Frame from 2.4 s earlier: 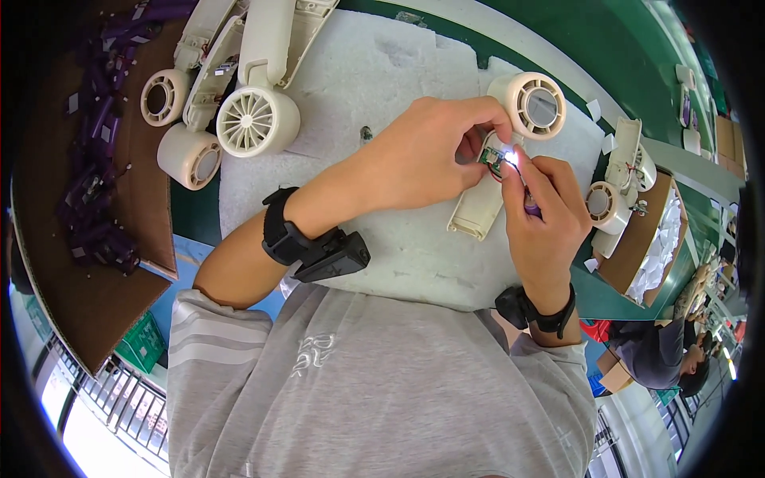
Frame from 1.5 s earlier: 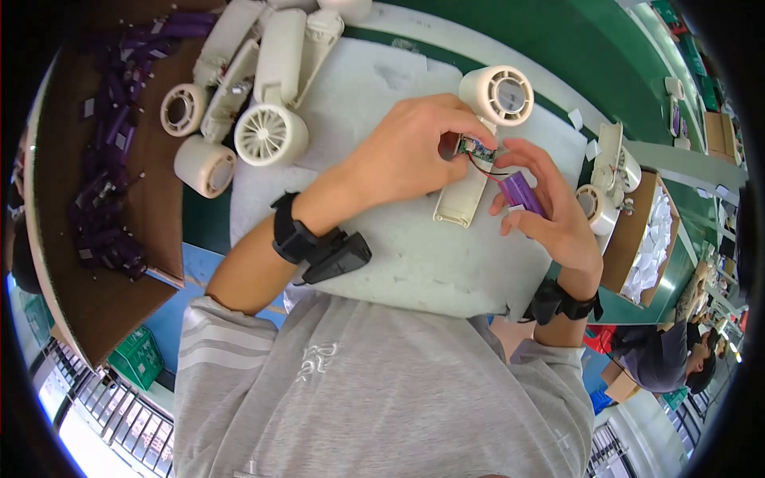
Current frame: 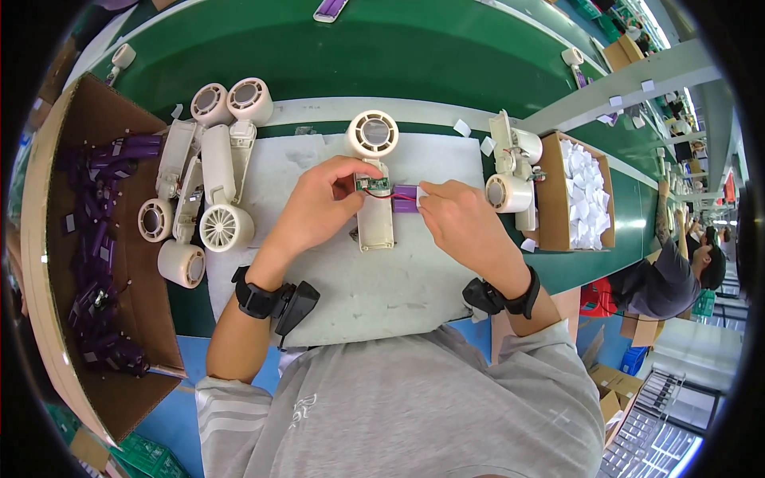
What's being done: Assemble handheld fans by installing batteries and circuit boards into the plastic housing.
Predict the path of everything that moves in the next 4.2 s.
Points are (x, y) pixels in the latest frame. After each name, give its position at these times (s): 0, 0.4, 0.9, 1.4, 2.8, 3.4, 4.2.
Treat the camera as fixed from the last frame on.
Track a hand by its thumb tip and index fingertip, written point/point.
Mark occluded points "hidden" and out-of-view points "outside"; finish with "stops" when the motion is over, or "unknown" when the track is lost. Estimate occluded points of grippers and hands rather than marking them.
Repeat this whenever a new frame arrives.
cream handheld fan housing: (374, 179) (374, 179) (374, 179) (374, 179) (380, 181) (386, 179) (394, 171)
purple battery pack: (409, 198) (410, 198) (417, 196) (429, 237) (391, 239) (397, 234) (401, 223)
small green circuit board: (373, 184) (376, 181) (376, 182) (378, 191) (386, 194) (381, 191) (375, 188)
left hand: (358, 199)/(378, 177) (358, 197)/(379, 175) (368, 194)/(382, 172) (369, 202)/(386, 178) (369, 202)/(388, 182) (373, 201)/(386, 180) (374, 220)/(386, 179)
right hand: (424, 211)/(429, 205) (434, 204)/(436, 199) (513, 185)/(511, 163) (425, 243)/(402, 188) (394, 268)/(385, 224) (397, 258)/(388, 223) (390, 252)/(387, 191)

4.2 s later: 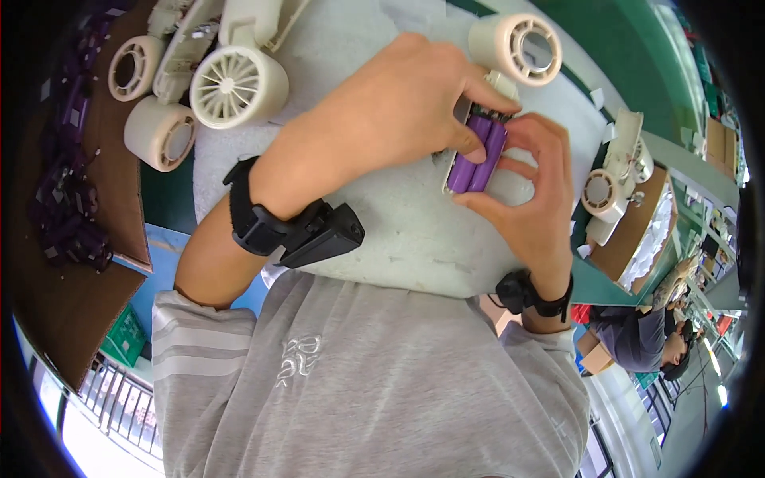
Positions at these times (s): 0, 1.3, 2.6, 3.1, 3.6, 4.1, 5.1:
cream handheld fan housing: (497, 96) outside outside hidden hidden hidden hidden
purple battery pack: (476, 155) outside outside hidden hidden hidden hidden
purple battery pack: hidden hidden (56, 105) (540, 136) (553, 167) (516, 197) (538, 204)
small green circuit board: hidden hidden (471, 115) (460, 121) (449, 128) (462, 156) (455, 152)
left hand: (467, 150)/(506, 109) (110, 71)/(90, 57) unknown
right hand: (462, 194)/(503, 125) (366, 128)/(342, 34) (550, 112)/(578, 72) (502, 150)/(521, 123) (508, 149)/(533, 145) (477, 179)/(499, 165) (484, 185)/(510, 174)

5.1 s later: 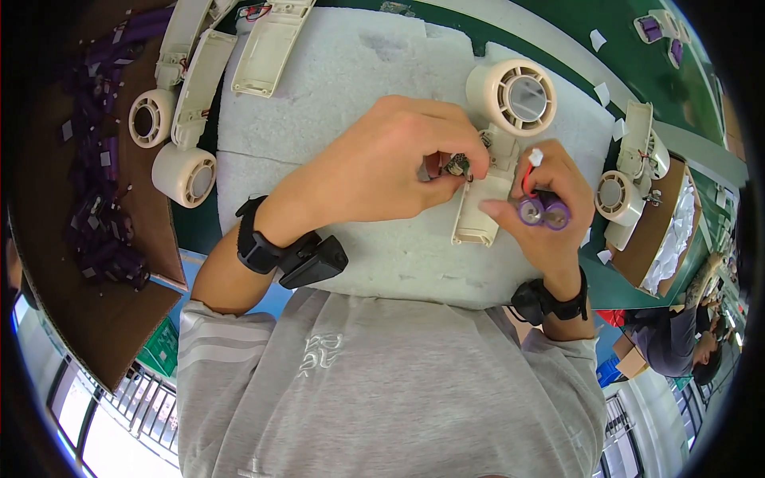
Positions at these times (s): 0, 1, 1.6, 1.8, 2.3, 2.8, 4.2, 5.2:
purple battery pack: (544, 212) (540, 199) (541, 203) (540, 199) (531, 200) (536, 194) (542, 195) (533, 204)
small green circuit board: (455, 165) (458, 154) (462, 155) (465, 153) (476, 147) (493, 153) (498, 165) (496, 163)
left hand: (445, 182)/(469, 171) (464, 174)/(470, 165) (465, 174)/(482, 161) (459, 177)/(481, 155) (454, 172)/(481, 136) (457, 172)/(505, 140) (472, 183)/(498, 148) (474, 173)/(496, 151)
right hand: (487, 196)/(512, 183) (487, 181)/(496, 170) (491, 183)/(495, 165) (490, 187)/(491, 170) (488, 183)/(492, 171) (489, 176)/(507, 141) (503, 178)/(514, 157) (499, 177)/(511, 159)

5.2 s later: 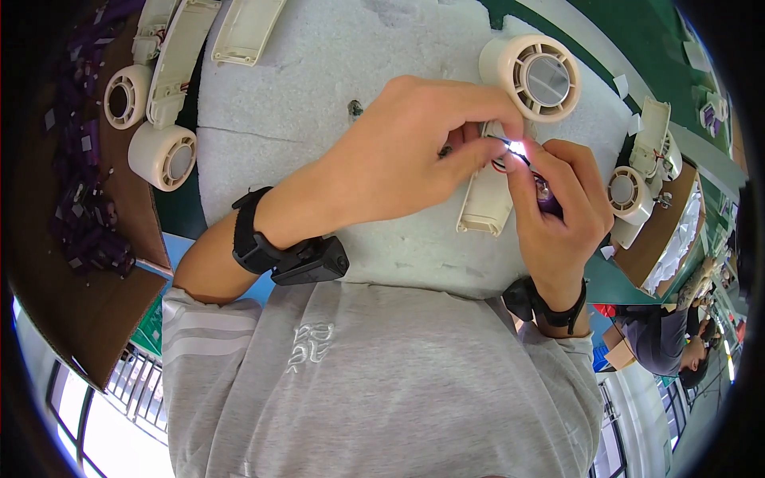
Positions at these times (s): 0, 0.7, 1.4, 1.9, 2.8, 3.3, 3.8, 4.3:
cream handheld fan housing: (504, 134) (508, 134) (491, 89) stops
purple battery pack: (546, 196) (548, 203) (534, 142) (526, 138) (527, 130) (540, 142) (527, 211) (497, 223)
small green circuit board: (507, 147) (503, 149) (485, 109) (483, 108) (483, 97) (484, 102) (486, 110) (499, 115)
left hand: (484, 156)/(511, 134) (475, 159)/(514, 142) (460, 119)/(492, 97) (456, 123)/(489, 101) (459, 115)/(489, 90) (462, 119)/(489, 95) (457, 123)/(497, 96) (461, 133)/(501, 104)
right hand: (510, 162)/(525, 145) (513, 209)/(531, 144) (558, 158)/(567, 143) (538, 161)/(547, 156) (552, 153)/(558, 146) (573, 133)/(593, 85) (534, 238)/(513, 121) (494, 262)/(499, 164)

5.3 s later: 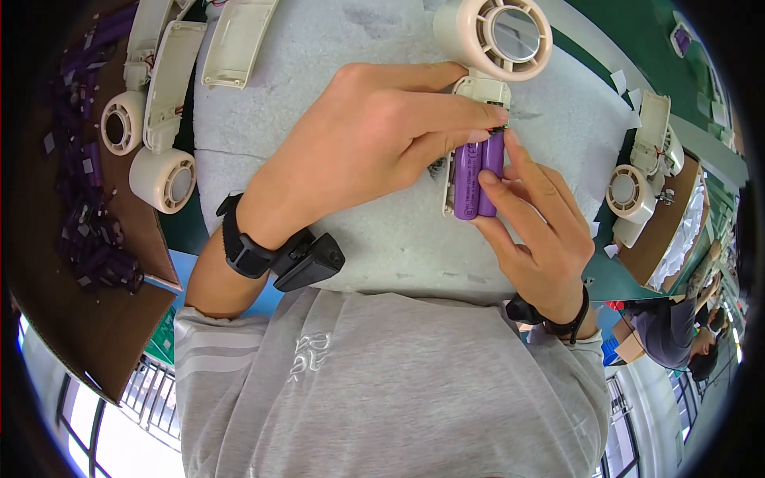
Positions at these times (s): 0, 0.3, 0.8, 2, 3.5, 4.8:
purple battery pack: hidden hidden hidden hidden (542, 202) (506, 203)
left hand: (464, 140)/(489, 110) (461, 157)/(492, 110) (463, 159)/(490, 110) (516, 87)/(466, 88) (495, 243)/(450, 224) (431, 168)/(466, 166)
right hand: (480, 214)/(485, 173) (470, 203)/(488, 149) (463, 203)/(481, 137) unknown

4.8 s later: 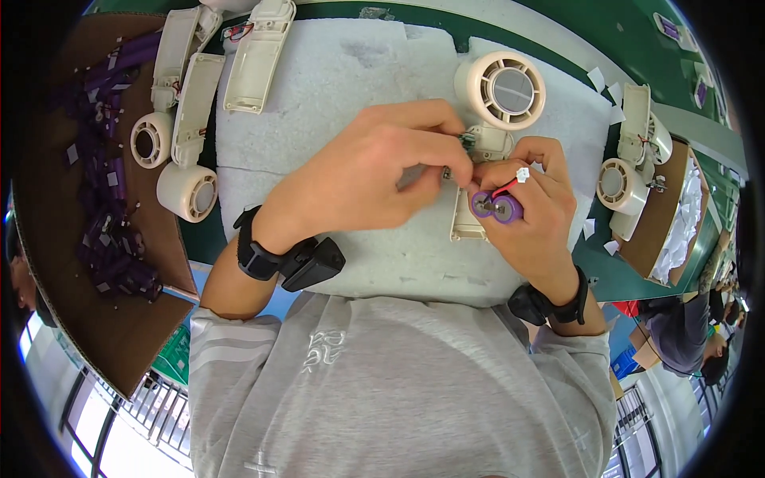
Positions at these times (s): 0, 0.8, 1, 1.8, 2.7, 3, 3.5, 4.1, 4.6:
purple battery pack: (496, 207) (525, 213) (535, 204) (531, 210) (528, 191) (528, 191) (535, 190) (535, 207) (539, 193)
small green circuit board: (466, 142) (453, 152) (453, 152) (467, 162) (489, 162) (498, 162) (501, 163) (490, 168) (501, 164)
left hand: (424, 179)/(454, 174) (468, 185)/(468, 168) (460, 183)/(474, 163) (450, 189)/(476, 154) (450, 169)/(488, 146) (453, 168)/(484, 150) (456, 171)/(485, 153) (454, 172)/(491, 145) (458, 165)/(499, 157)
right hand: (475, 187)/(486, 182) (485, 185)/(489, 170) (486, 182)/(492, 167) (484, 188)/(486, 181) (484, 175)/(506, 144) (485, 172)/(503, 140) (493, 179)/(506, 148) (499, 181)/(507, 156) (502, 175)/(517, 145)

